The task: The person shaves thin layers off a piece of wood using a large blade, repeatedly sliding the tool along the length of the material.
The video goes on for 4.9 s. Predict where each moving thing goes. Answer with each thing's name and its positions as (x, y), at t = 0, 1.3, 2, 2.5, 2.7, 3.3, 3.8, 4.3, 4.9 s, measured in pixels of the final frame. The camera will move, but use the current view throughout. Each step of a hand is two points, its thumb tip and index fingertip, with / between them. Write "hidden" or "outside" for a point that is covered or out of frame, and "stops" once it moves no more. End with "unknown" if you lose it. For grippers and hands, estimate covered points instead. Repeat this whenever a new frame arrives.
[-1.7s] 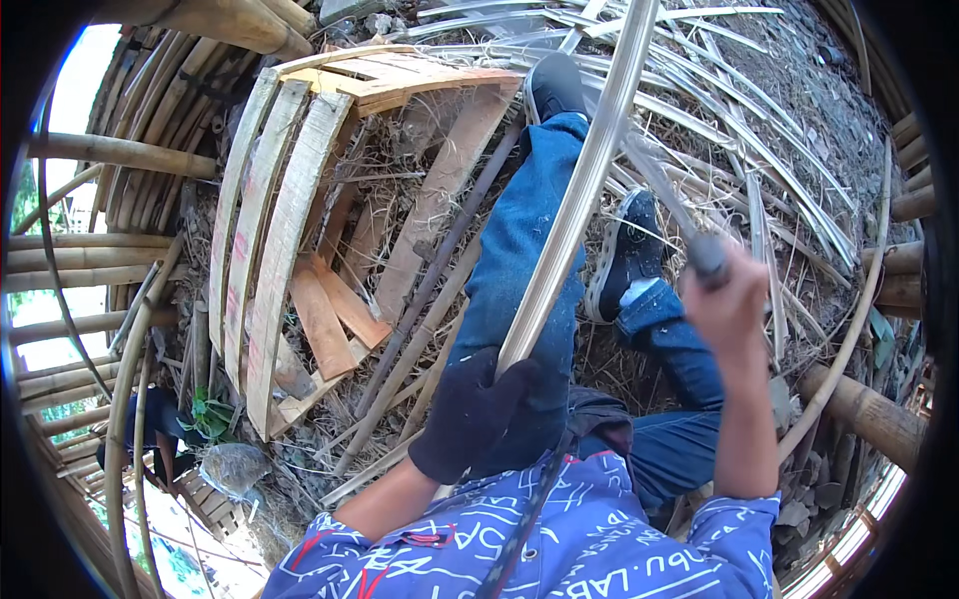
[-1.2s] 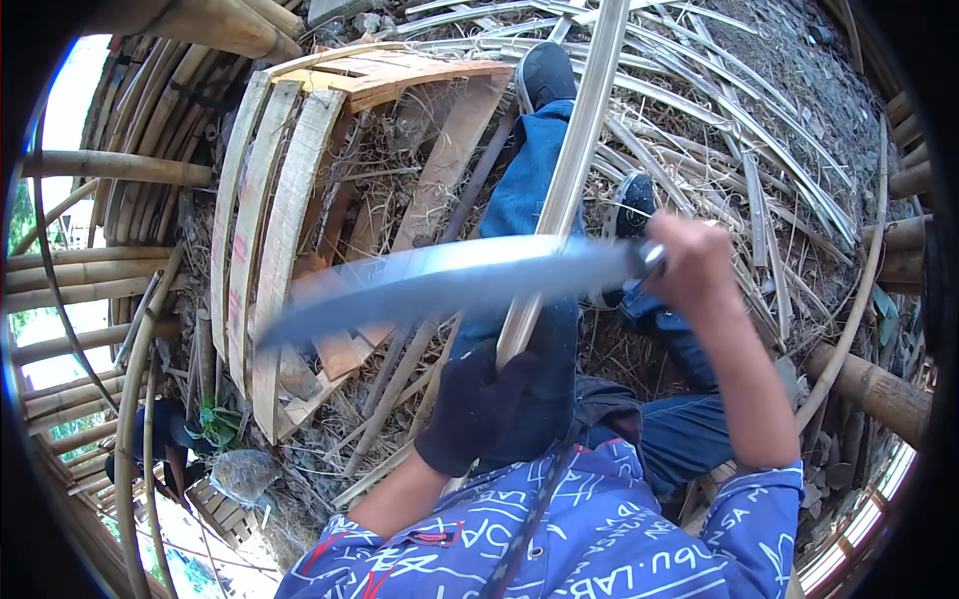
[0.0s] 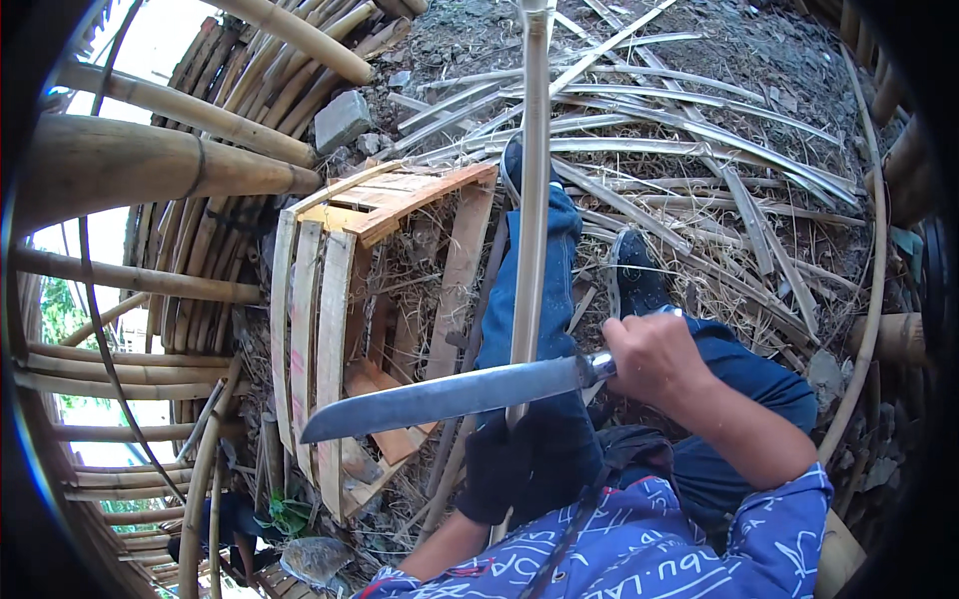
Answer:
large steel machete: (472, 391) (558, 77) (552, 89) (432, 362) (444, 400) (445, 383) (466, 310) (453, 387) (577, 92)
long bamboo strip: (530, 270) (532, 263) (553, 270) (532, 253) (532, 262) (528, 297) (533, 336) (535, 303) (545, 299)
left hand: (524, 411)/(531, 416) (526, 424)/(523, 436) (536, 429)/(529, 436) (526, 426)/(530, 420) (523, 423)/(527, 422) (509, 420)/(525, 425) (527, 440)/(532, 442) (524, 455)/(527, 439) (515, 434)/(526, 463)
right hand: (613, 355)/(623, 342) (690, 171)/(696, 176) (684, 143)/(687, 139) (608, 344)/(617, 335) (585, 395)/(594, 383) (550, 433)/(593, 407) (585, 355)/(629, 329) (576, 395)/(609, 355) (628, 152)/(662, 173)

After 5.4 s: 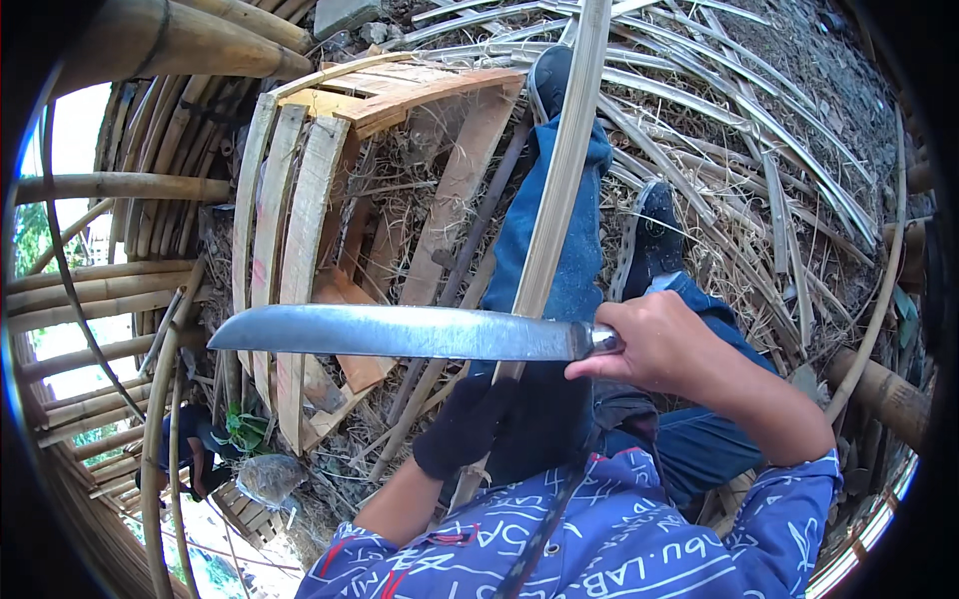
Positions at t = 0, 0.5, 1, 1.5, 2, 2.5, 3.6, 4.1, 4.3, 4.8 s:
large steel machete: (432, 332) (448, 273) (653, 15) (433, 354) (452, 295) (409, 189) (421, 180) (667, 179) outside (762, 4)
long bamboo strip: (551, 232) (551, 224) (552, 235) (552, 226) (555, 231) (563, 231) (525, 242) (524, 194) (531, 183) (511, 186)
left hand: (510, 388)/(512, 410) (511, 396)/(515, 407) (505, 381)/(505, 416) (509, 373)/(524, 387) (513, 391)/(517, 405) (503, 388)/(505, 417) (479, 377)/(470, 415) (473, 370)/(455, 410) (467, 367)/(452, 406) (465, 356)/(455, 393)
right hand: (571, 377)/(623, 338) (603, 307)/(639, 270) (696, 85)/(721, 118) (576, 375)/(629, 331) (596, 310)/(637, 265) (608, 278)/(645, 260) (599, 239)/(645, 222) (633, 196)/(643, 203) (591, 180)/(603, 135) (645, 129)/(643, 133)

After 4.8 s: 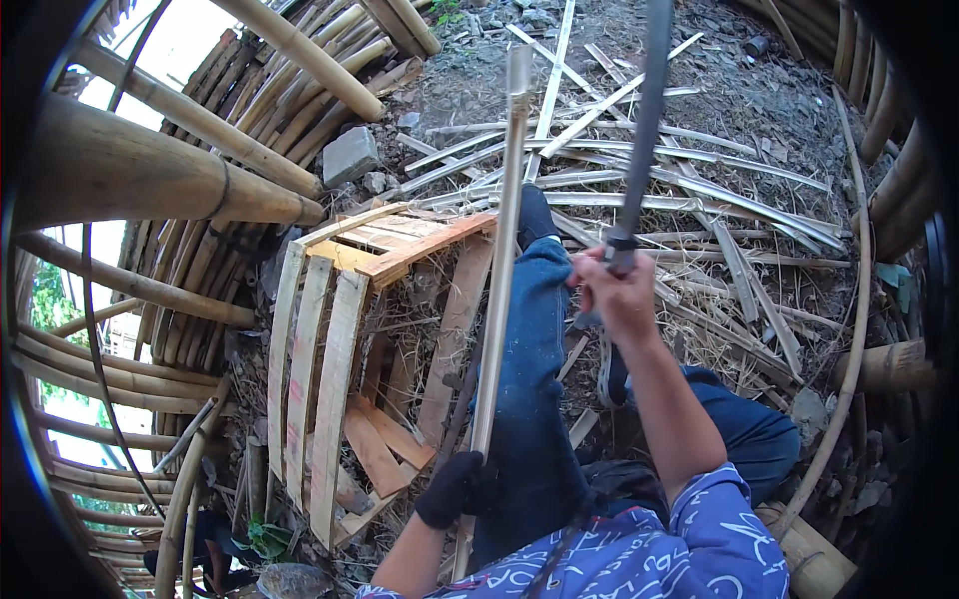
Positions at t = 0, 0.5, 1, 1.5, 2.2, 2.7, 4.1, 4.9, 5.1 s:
large steel machete: (649, 112) (780, 266) (756, 296) (734, 318) (601, 289) (466, 341) (482, 356) (482, 352) (535, 258)
long bamboo strip: (496, 314) (506, 318) (513, 344) (521, 368) (537, 336) (530, 378) (547, 399) (550, 383) (563, 375)
left hand: (474, 449)/(469, 479) (473, 443)/(483, 481) (486, 446)/(512, 469) (512, 457)/(524, 473) (513, 467)/(508, 475) (476, 513)/(480, 519) (506, 490)/(509, 488) (518, 491)/(509, 491) (524, 495)/(524, 486)
right hand: (578, 254)/(578, 256) (730, 360)/(742, 351) (710, 373)/(717, 369) (704, 374)/(710, 370) (649, 400)/(659, 393) (605, 403)/(605, 383) (612, 398)/(623, 382) (626, 353)/(636, 343) (652, 301)/(659, 292)

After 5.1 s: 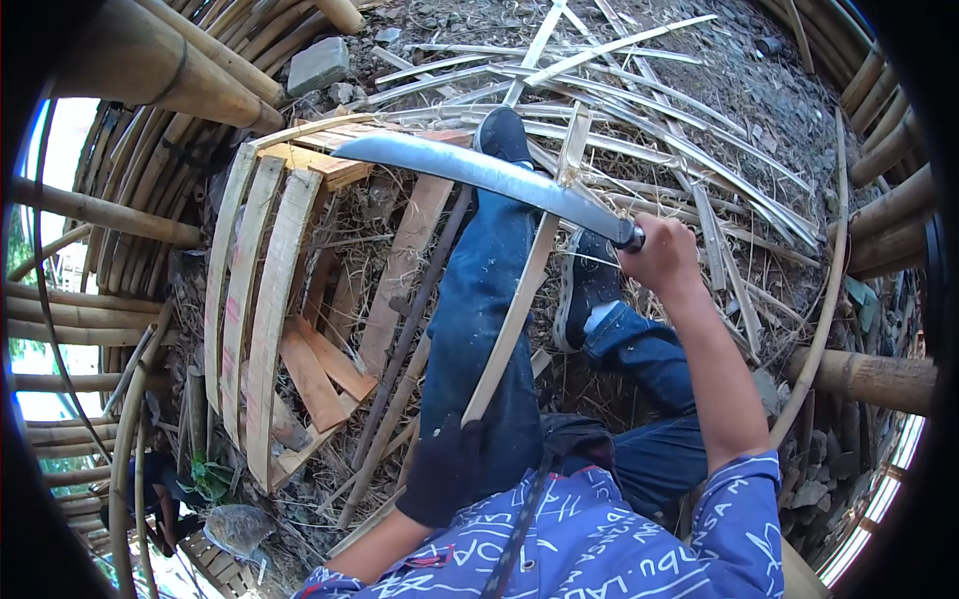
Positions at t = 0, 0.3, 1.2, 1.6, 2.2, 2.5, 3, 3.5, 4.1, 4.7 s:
large steel machete: (502, 178) (455, 277) (444, 287) (566, 92) (469, 147) (466, 166) (590, 80) (641, 169) (394, 286) (415, 193)
long bamboo strip: (520, 307) (508, 317) (500, 318) (513, 286) (511, 279) (499, 287) (497, 274) (480, 284) (496, 276) (471, 279)
left hand: (472, 437)/(472, 427) (468, 431)/(459, 429) (459, 427)/(449, 429) (451, 420)/(452, 431) (437, 438)/(424, 435) (442, 447)/(431, 441) (431, 440)/(416, 437) (438, 421)/(423, 421) (453, 411)/(443, 413) (451, 428)/(441, 424)
right hand: (623, 242)/(631, 234) (608, 263)/(617, 257) (596, 263)/(600, 257) (623, 235)/(627, 233) (622, 238)/(628, 230) (615, 209)/(624, 208) (615, 210)/(624, 219) (588, 319)/(596, 329) (542, 328)/(555, 314) (565, 227)/(572, 212)

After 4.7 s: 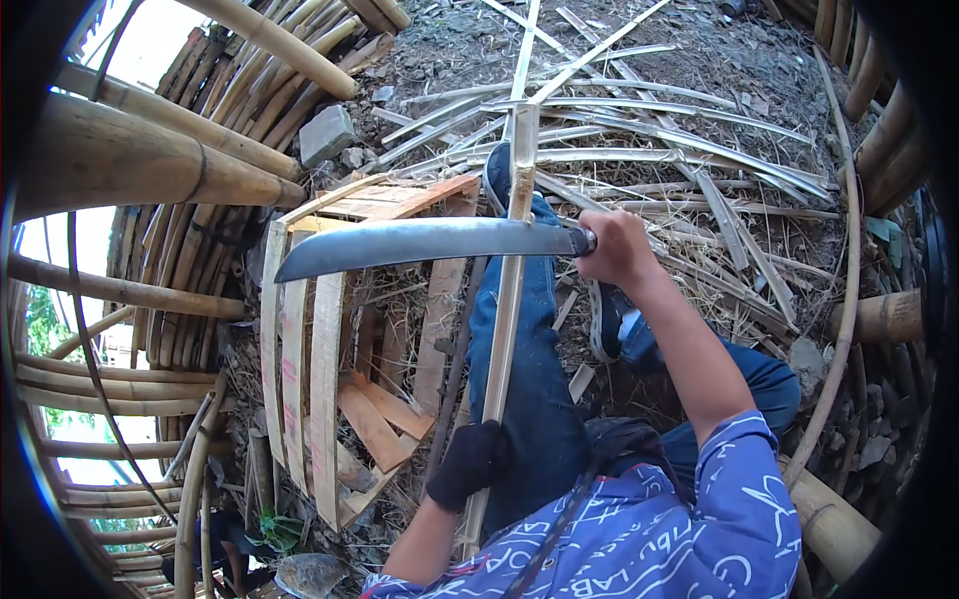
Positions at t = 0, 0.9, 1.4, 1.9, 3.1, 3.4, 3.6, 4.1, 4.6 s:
large steel machete: (442, 238) (445, 389) (545, 89) (450, 309) (488, 215) (552, 99) (450, 300) (539, 95) (616, 174)
long bamboo strip: (506, 307) (502, 297) (506, 305) (526, 304) (548, 335) (540, 325) (529, 335) (553, 332) (540, 314)
left hand: (506, 447)/(497, 445) (493, 435)/(481, 446) (488, 420)/(485, 443) (519, 436)/(515, 436) (534, 433)/(520, 437) (519, 432)/(507, 435) (524, 436)/(514, 433) (523, 433)/(512, 441) (518, 430)/(513, 437)
right hand: (584, 243)/(588, 228) (560, 327)/(568, 307) (605, 207)/(606, 207) (597, 343)/(608, 334) (625, 213)/(634, 203) (642, 183)/(652, 185) (615, 297)/(626, 289) (653, 159)/(666, 155) (609, 327)/(625, 336)

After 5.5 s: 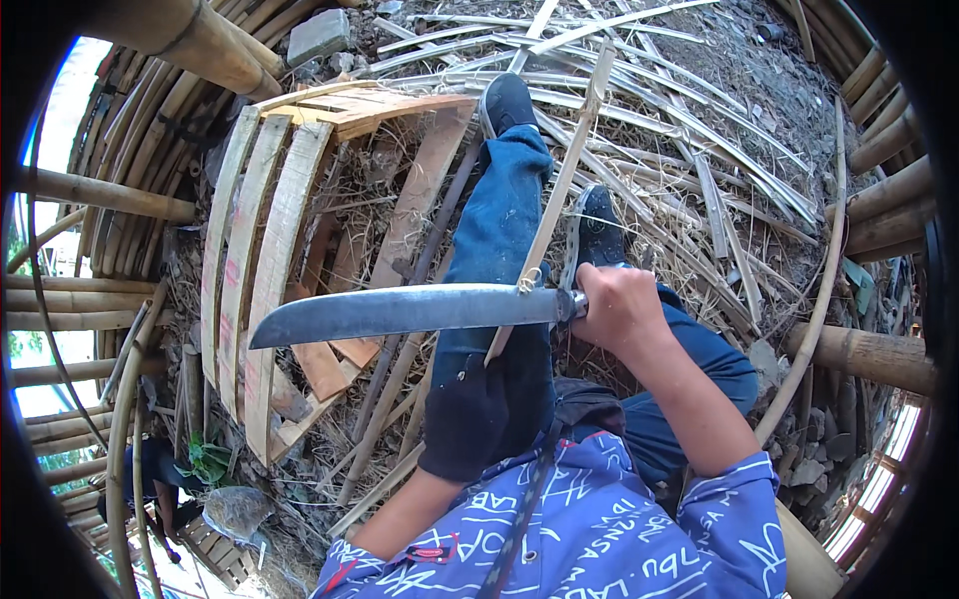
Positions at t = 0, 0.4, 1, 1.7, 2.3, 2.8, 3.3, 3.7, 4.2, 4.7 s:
large steel machete: (427, 308) (437, 245) (598, 72) (431, 201) (630, 115) (402, 256) (422, 257) (433, 276) (427, 305) (451, 271)
long bamboo strip: (535, 258) (531, 274) (540, 263) (522, 263) (513, 249) (504, 243) (522, 240) (541, 244) (532, 256) (536, 257)
left hand: (494, 374)/(489, 368) (497, 368)/(487, 372) (495, 368)/(483, 379) (499, 373)/(490, 369) (479, 359)/(472, 375) (480, 364)/(481, 372) (483, 365)/(486, 345) (495, 374)/(494, 365) (501, 374)/(496, 375) (499, 371)/(485, 365)
right hand: (577, 300)/(592, 288) (598, 259)/(606, 245) (649, 164)/(653, 161) (586, 224)/(590, 207) (625, 261)/(638, 265) (565, 303)/(578, 294) (549, 323)/(577, 302) (561, 338)/(593, 308) (564, 324)/(610, 290) (589, 294)/(637, 257)

